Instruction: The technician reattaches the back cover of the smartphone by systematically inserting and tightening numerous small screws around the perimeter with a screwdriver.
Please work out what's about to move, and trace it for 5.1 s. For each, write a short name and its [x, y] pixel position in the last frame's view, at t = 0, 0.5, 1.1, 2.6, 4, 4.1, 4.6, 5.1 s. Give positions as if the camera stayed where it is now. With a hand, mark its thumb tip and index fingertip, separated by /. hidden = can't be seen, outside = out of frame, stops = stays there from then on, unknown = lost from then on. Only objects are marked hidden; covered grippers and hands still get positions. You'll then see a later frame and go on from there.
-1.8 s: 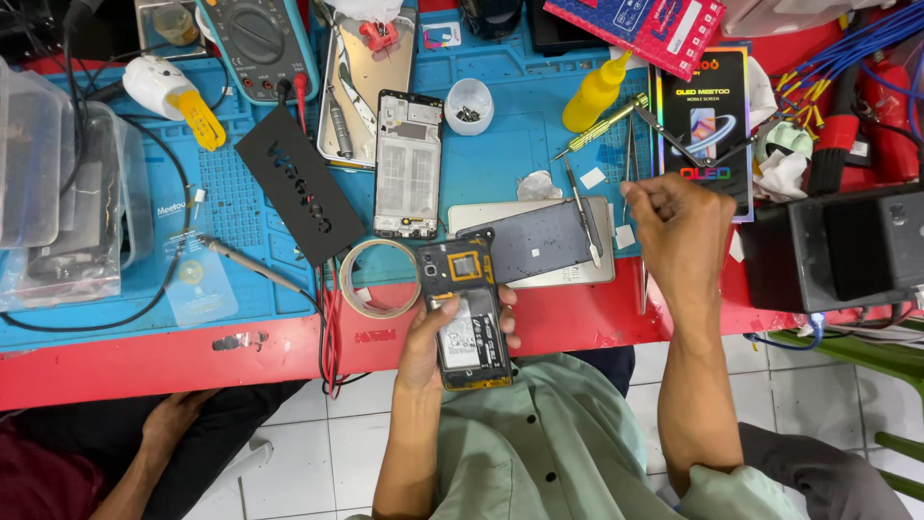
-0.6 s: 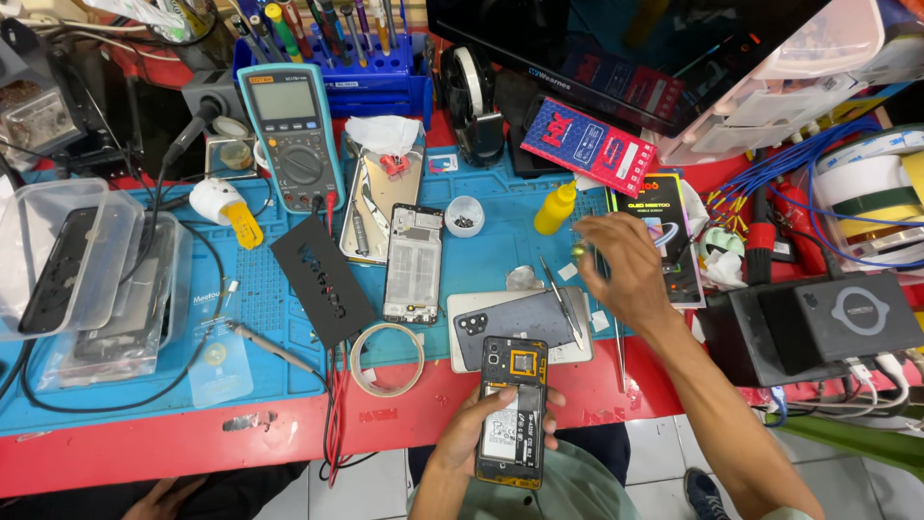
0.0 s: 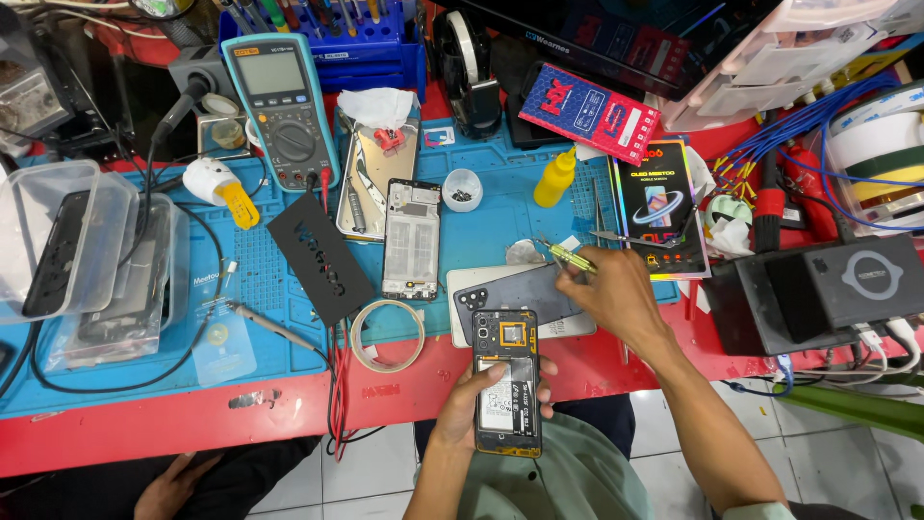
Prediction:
black smartphone with exposed battery: [507, 383] [507, 381] [496, 384] [507, 369] [520, 358] [520, 358] [522, 356] [534, 358]
yellow-green precision screwdriver: [573, 260] [550, 241] [586, 298] [610, 324] [607, 339] [605, 338] [592, 328] [588, 319]
slim metal craft knife: [557, 261] [544, 245] stops
left hand: [505, 367]/[534, 336] [504, 368]/[537, 338] [493, 377]/[521, 357] [505, 363]/[533, 315] [540, 358]/[556, 326] [543, 364]/[558, 341] [550, 363]/[563, 346] [561, 360]/[571, 331]
right hand: [568, 273]/[580, 284] [552, 251]/[560, 252] [572, 297]/[558, 287] [589, 325]/[582, 309] [596, 340]/[587, 326] [596, 338]/[583, 327] [586, 328]/[577, 324] [593, 324]/[602, 319]

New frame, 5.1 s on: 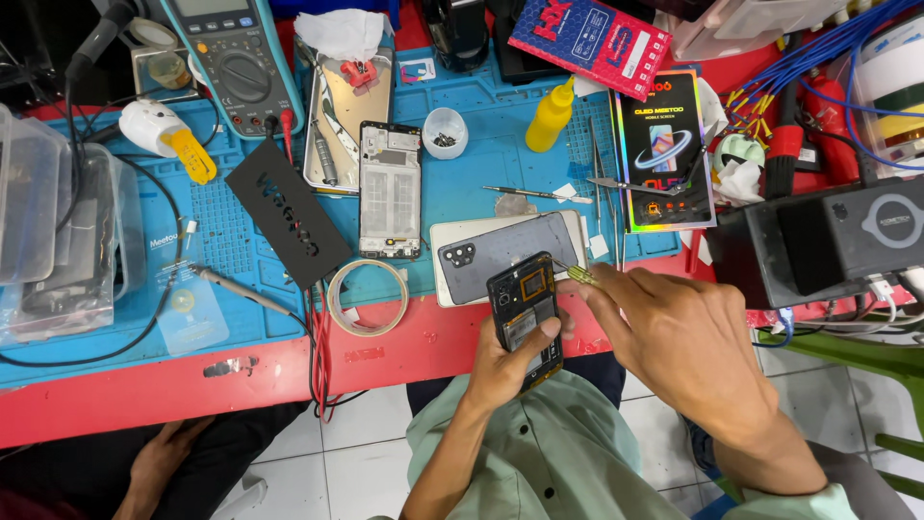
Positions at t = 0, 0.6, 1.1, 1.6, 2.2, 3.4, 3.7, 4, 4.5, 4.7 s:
black smartphone with exposed battery: [525, 321] [521, 307] [499, 335] [500, 326] [489, 327] [493, 328] [501, 338] [503, 347] [471, 347] [469, 346]
yellow-green precision screwdriver: [585, 279] [602, 276] [571, 280] [571, 274] [583, 277] [567, 282] [564, 281] [587, 291] [607, 262] [610, 267]
left hand: [555, 322]/[565, 291] [540, 309]/[563, 280] [528, 318]/[543, 316] [516, 348]/[541, 307] [505, 346]/[533, 297] [499, 351]/[532, 310] [505, 363]/[542, 319] [515, 366]/[543, 316] [479, 364]/[490, 301] [477, 363]/[494, 301]
right hand: [590, 284]/[599, 278] [590, 285]/[620, 289] [561, 285]/[573, 282] [570, 285]/[579, 282] [578, 290]/[584, 282] [555, 288]/[560, 271] [568, 284]/[590, 295] [584, 302]/[585, 300] [595, 271]/[590, 256] [603, 274]/[598, 261]

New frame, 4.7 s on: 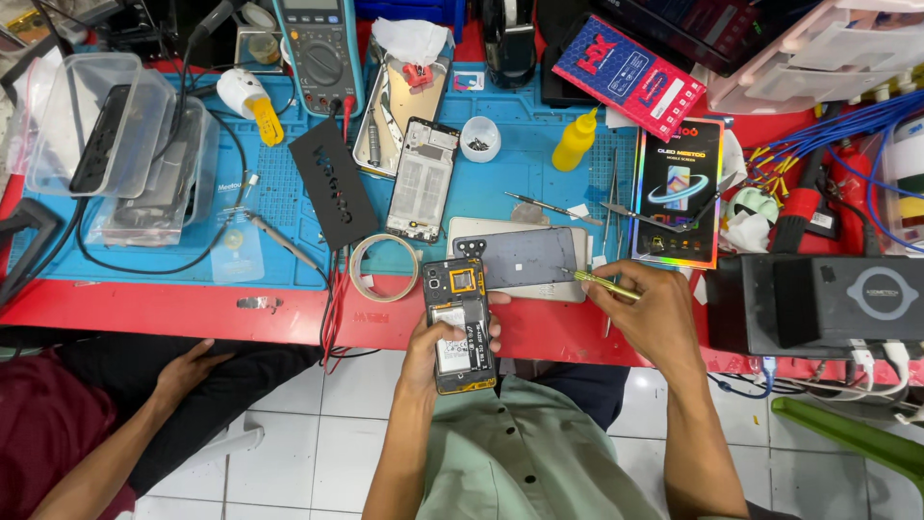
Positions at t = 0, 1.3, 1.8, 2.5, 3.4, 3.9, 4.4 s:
black smartphone with exposed battery: [459, 325] [502, 316] [506, 319] [518, 325] stops
yellow-green precision screwdriver: [603, 283] [592, 299] [593, 304] [588, 299] [586, 297] [573, 291] [577, 291]
left hand: [462, 340]/[490, 291] [507, 336]/[533, 274] [509, 333]/[541, 270] [526, 346]/[551, 311] [528, 342]/[548, 314] [533, 343]/[555, 321] [534, 342]/[553, 320]
right hand: [595, 288]/[593, 275] [567, 298]/[573, 284] [571, 303]/[572, 290] [573, 299]/[579, 295] [574, 297]/[576, 291] [568, 292]/[578, 293] [573, 300]/[591, 300]

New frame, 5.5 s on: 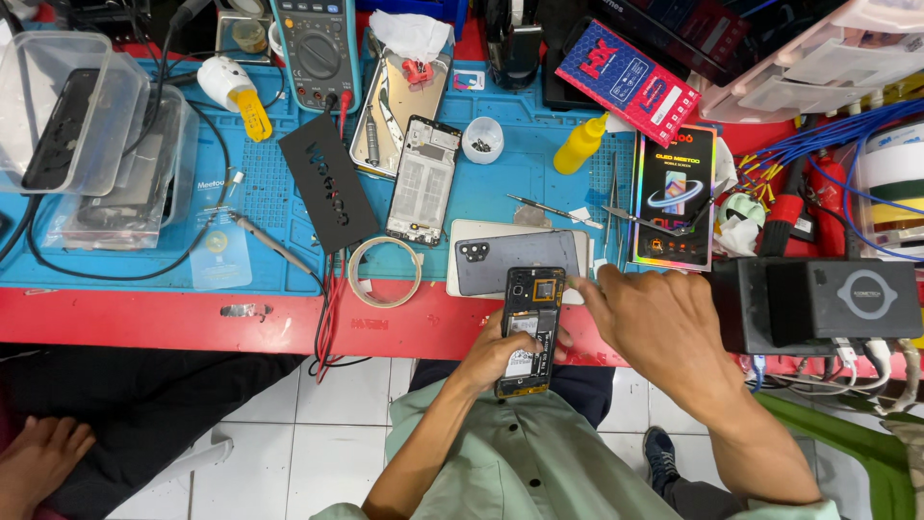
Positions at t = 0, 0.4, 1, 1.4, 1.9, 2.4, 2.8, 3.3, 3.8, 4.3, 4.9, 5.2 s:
black smartphone with exposed battery: [530, 331] [530, 332] [530, 331] [474, 334] [472, 331] [495, 335] [497, 323] [500, 326] [498, 328] [499, 328] [501, 329] [506, 333]
yellow-green precision screwdriver: [576, 285] [588, 288] [586, 285] [591, 275] [589, 282] [594, 292] [588, 302] [585, 303] stops
left hand: [540, 347]/[561, 325] [540, 348]/[560, 327] [539, 347]/[558, 321] [487, 345]/[506, 306] [487, 342]/[504, 304] [504, 348]/[528, 297] [495, 341]/[531, 264] [494, 343]/[537, 270] [493, 345]/[537, 271] [494, 345]/[537, 271] [497, 346]/[538, 275] [509, 345]/[548, 282]
right hand: [585, 286]/[616, 299] [589, 300]/[602, 275] [584, 291]/[601, 277] [582, 284]/[583, 277] [582, 291]/[583, 284] [579, 295]/[578, 281] [567, 302]/[568, 289] [576, 302]/[569, 293] [572, 302]/[567, 296] [572, 303]/[568, 296] [577, 307]/[570, 302] [582, 310]/[575, 305]

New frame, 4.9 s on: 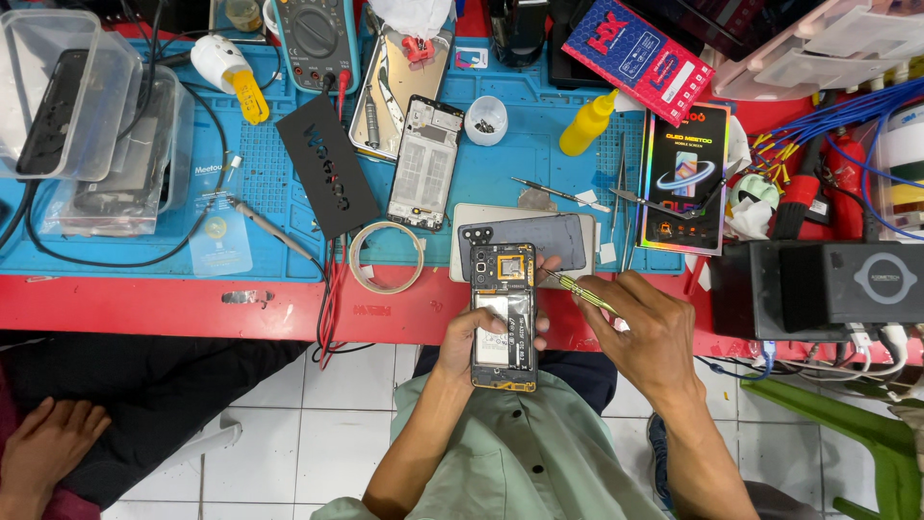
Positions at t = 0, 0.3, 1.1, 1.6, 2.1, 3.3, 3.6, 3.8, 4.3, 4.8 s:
black smartphone with exposed battery: [504, 316] [509, 320] [516, 317] [518, 320] stops
yellow-green precision screwdriver: [585, 292] [584, 293] [603, 291] [575, 288] [560, 283] [561, 274] [552, 266] [564, 275] [560, 272] [555, 273]
left hand: [500, 334]/[542, 261] [512, 333]/[552, 268] [525, 325]/[548, 301] [530, 324]/[544, 308] [532, 326]/[546, 313] [541, 332]/[548, 311] stops
right hand: [582, 294]/[575, 288] [587, 296]/[580, 291] [598, 293]/[588, 284] [570, 291]/[567, 287] [557, 286]/[554, 283] [561, 278]/[596, 294] [562, 269]/[595, 289] [566, 286]/[585, 281] [559, 285]/[578, 272] [558, 283]/[582, 292]

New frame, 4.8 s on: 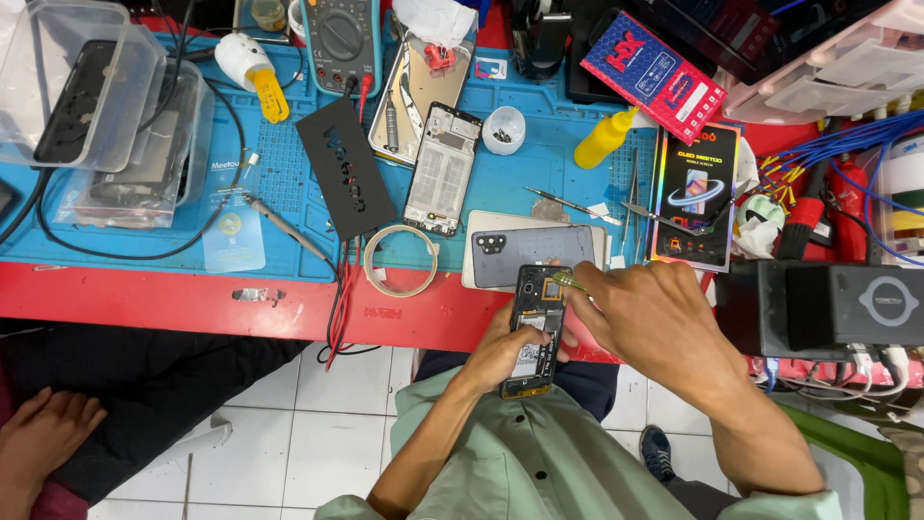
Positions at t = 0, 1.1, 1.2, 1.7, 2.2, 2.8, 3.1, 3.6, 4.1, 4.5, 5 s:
black smartphone with exposed battery: [536, 331] [507, 338] [507, 337] [505, 316] [511, 320] [518, 326] [521, 324] [524, 326] stops
yellow-green precision screwdriver: [572, 282] [604, 254] [609, 259] [608, 283] [611, 287] [612, 297] [630, 298] [588, 294] [583, 294] [579, 296] [573, 296]
left hand: [555, 346]/[564, 321] [522, 335]/[541, 301] [518, 336]/[541, 296] [501, 325]/[541, 255] [509, 320]/[557, 271] [527, 338]/[557, 303] [530, 334]/[553, 305] [535, 337]/[551, 312] [536, 339]/[552, 315] [548, 342]/[558, 319] [541, 338]/[554, 323]
right hand: [575, 292]/[598, 301] [599, 262]/[600, 254] [601, 264]/[602, 254] [591, 293]/[595, 276] [593, 292]/[594, 283] [597, 300]/[601, 298] [604, 295]/[608, 290] [575, 292]/[571, 291] [573, 293]/[568, 289] [567, 295]/[562, 291] [564, 293]/[563, 293]

